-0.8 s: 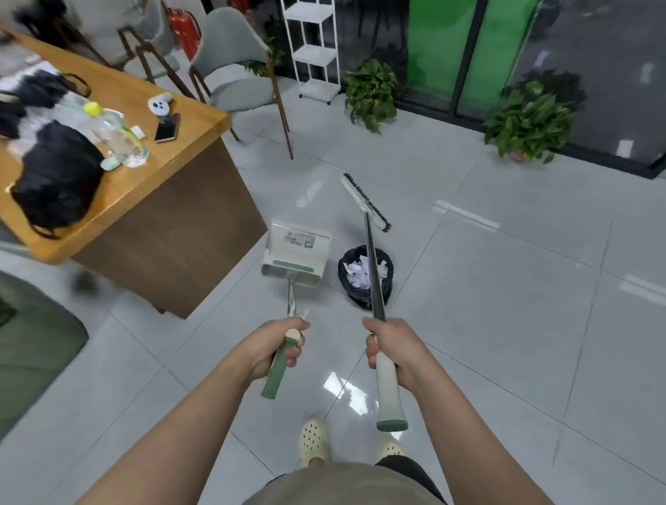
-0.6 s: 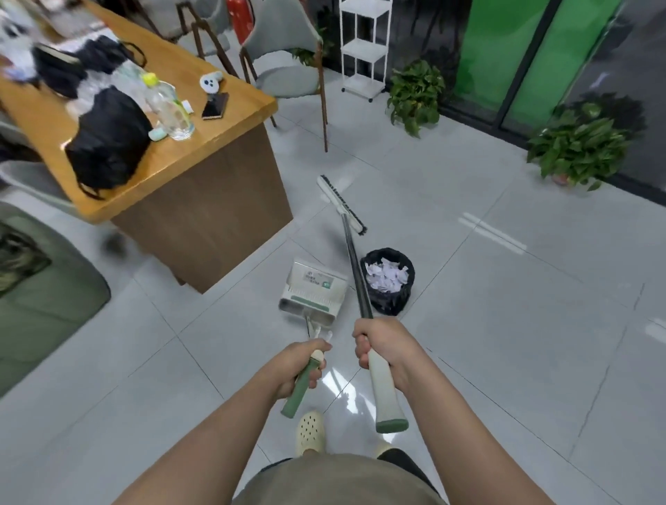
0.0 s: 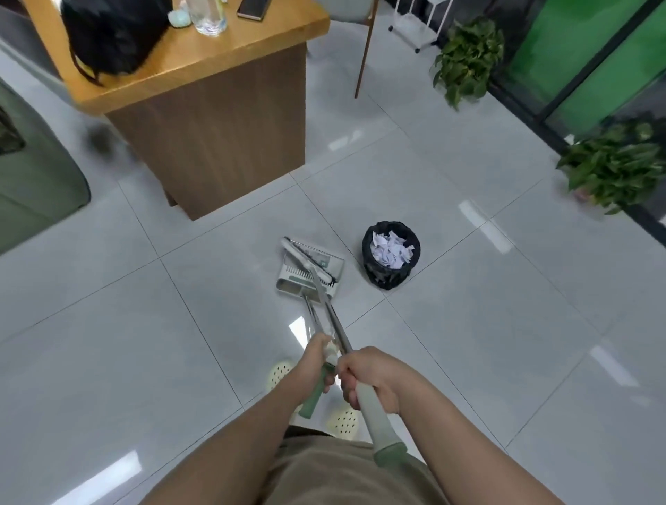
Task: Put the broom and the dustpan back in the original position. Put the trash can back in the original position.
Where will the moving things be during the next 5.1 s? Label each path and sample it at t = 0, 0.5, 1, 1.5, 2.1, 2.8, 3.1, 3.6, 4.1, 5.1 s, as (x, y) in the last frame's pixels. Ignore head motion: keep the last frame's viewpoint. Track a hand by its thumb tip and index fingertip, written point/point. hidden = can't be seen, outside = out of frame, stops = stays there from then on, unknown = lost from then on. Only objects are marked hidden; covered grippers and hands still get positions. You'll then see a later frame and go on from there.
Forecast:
broom with white and green handle: (335, 321) (330, 314) (319, 317) (331, 289) (259, 322) stops
long-handled white dustpan: (307, 279) (312, 309) (313, 312) (311, 311) (332, 303) stops
black-lined trash can with paper scraps: (390, 253) (390, 253) (390, 253) (390, 253) (390, 253) (390, 253) (390, 253) (396, 253) (439, 199) (448, 95)
left hand: (329, 334)/(331, 361) (355, 320)/(356, 347) (340, 326)/(343, 353) (320, 311)/(339, 327) (359, 353)/(377, 360) (413, 277)/(418, 282) (395, 264)/(396, 270) (391, 265)/(391, 268) (436, 207)/(432, 210) (441, 127)/(442, 129)
right hand: (346, 380)/(335, 382) (340, 340)/(340, 347) (327, 362)/(329, 358) (334, 276)/(332, 289) (463, 340)/(463, 327) (479, 285)/(479, 292) (437, 267)/(437, 269) (423, 263)/(423, 270) (462, 213)/(458, 218) (498, 126)/(478, 109)

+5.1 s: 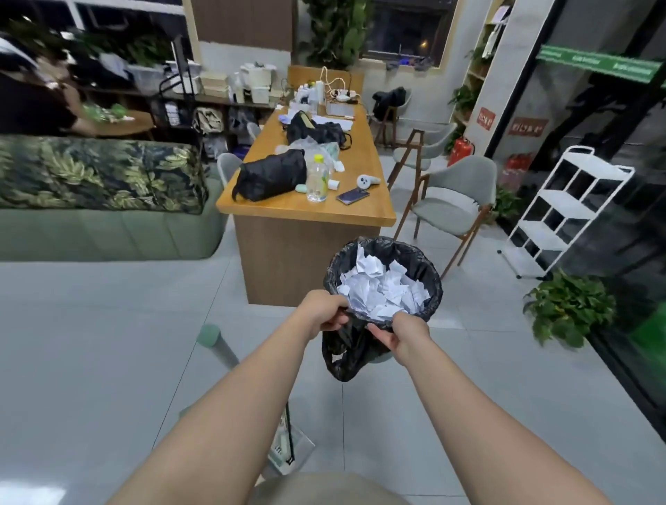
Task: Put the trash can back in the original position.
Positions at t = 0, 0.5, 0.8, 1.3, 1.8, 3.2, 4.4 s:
broom with white and green handle: (227, 356) (227, 356) (227, 356) (241, 369) (365, 312) outside outside
long-handled white dustpan: (285, 450) (285, 450) (285, 450) (265, 465) (301, 449) (655, 354) outside
black-lined trash can with paper scraps: (382, 292) (339, 345) (330, 372) (332, 376) (428, 369) outside outside
left hand: (345, 306)/(342, 307) (298, 370)/(293, 382) (243, 386)/(232, 410) (237, 420)/(232, 425) (345, 358)/(337, 361) outside outside
right hand: (391, 327)/(390, 310) (347, 374)/(352, 363) (336, 398)/(340, 390) (334, 400)/(340, 396) (423, 391)/(428, 391) outside outside

